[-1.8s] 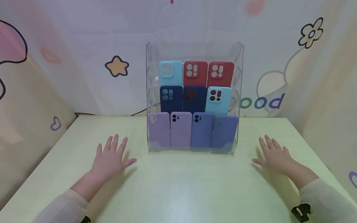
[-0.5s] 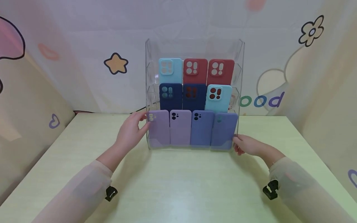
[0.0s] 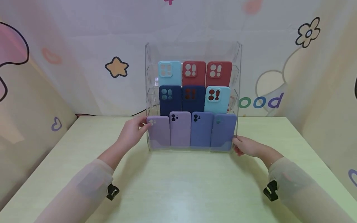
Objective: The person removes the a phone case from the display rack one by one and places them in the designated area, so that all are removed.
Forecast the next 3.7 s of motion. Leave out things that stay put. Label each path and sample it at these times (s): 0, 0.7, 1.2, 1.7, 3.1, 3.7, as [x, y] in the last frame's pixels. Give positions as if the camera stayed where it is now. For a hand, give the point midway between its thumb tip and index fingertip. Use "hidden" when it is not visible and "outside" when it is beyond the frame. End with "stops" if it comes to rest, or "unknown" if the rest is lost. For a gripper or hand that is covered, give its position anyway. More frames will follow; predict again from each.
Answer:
light purple phone case: [159, 132] [159, 127] [153, 130] [142, 141] [119, 155] [111, 160]
left hand: [155, 122] [155, 125] [150, 123] [140, 132] [119, 142] [112, 146]

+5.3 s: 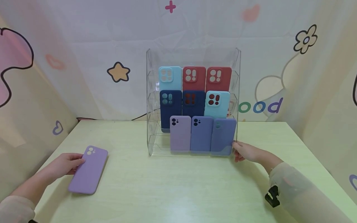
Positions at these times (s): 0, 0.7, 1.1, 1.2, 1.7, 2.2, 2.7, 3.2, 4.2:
light purple phone case: [180, 134] [180, 134] [180, 134] [180, 134] [180, 134] [180, 134] [180, 134] [180, 134] [173, 130]
left hand: [93, 156] [91, 160] [91, 159] [92, 155] [122, 140] [160, 138] [171, 132] [174, 131] [168, 128]

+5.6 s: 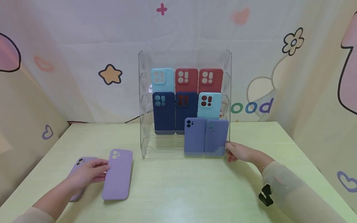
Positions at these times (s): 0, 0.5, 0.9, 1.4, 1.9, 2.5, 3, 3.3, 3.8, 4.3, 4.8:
light purple phone case: [118, 174] [104, 177] [101, 177] [100, 177] [100, 180] [106, 177] stops
left hand: [118, 162] [104, 165] [103, 165] [102, 163] [102, 166] [116, 159] [145, 143] [163, 140] [179, 135] [187, 136] [189, 137]

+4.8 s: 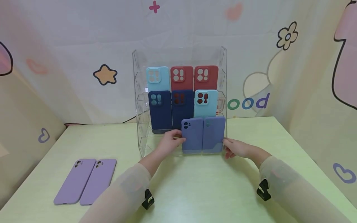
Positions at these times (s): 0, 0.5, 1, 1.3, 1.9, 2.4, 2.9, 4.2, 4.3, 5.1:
periwinkle blue phone case: [192, 136] [186, 132] [176, 142] [170, 148] [159, 156] [151, 164] [145, 170] [127, 180] [126, 180] [122, 182]
left hand: [186, 135] [182, 133] [172, 140] [166, 145] [156, 153] [149, 159] [143, 164] [127, 173] [125, 174] [123, 173]

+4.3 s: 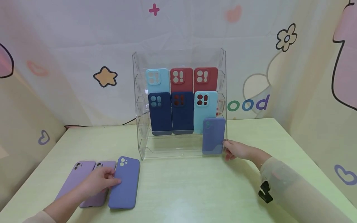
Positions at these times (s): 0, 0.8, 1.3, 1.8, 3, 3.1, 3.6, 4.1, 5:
periwinkle blue phone case: [214, 136] [214, 136] [214, 136] [214, 136] [214, 136] [214, 136] [214, 136] [213, 137] [197, 134]
left hand: [125, 176] [122, 175] [120, 173] [132, 165] [195, 143] [197, 141] [204, 135] [206, 138] [192, 135]

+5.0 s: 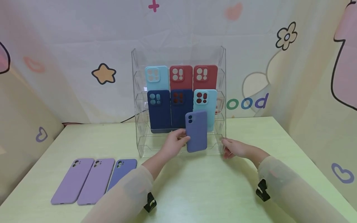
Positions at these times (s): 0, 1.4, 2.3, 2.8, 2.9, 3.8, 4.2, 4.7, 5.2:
periwinkle blue phone case: [196, 132] [171, 159] [153, 176] [147, 179] stops
left hand: [191, 134] [167, 158] [151, 171] [141, 173] [140, 172] [155, 151] [154, 113] stops

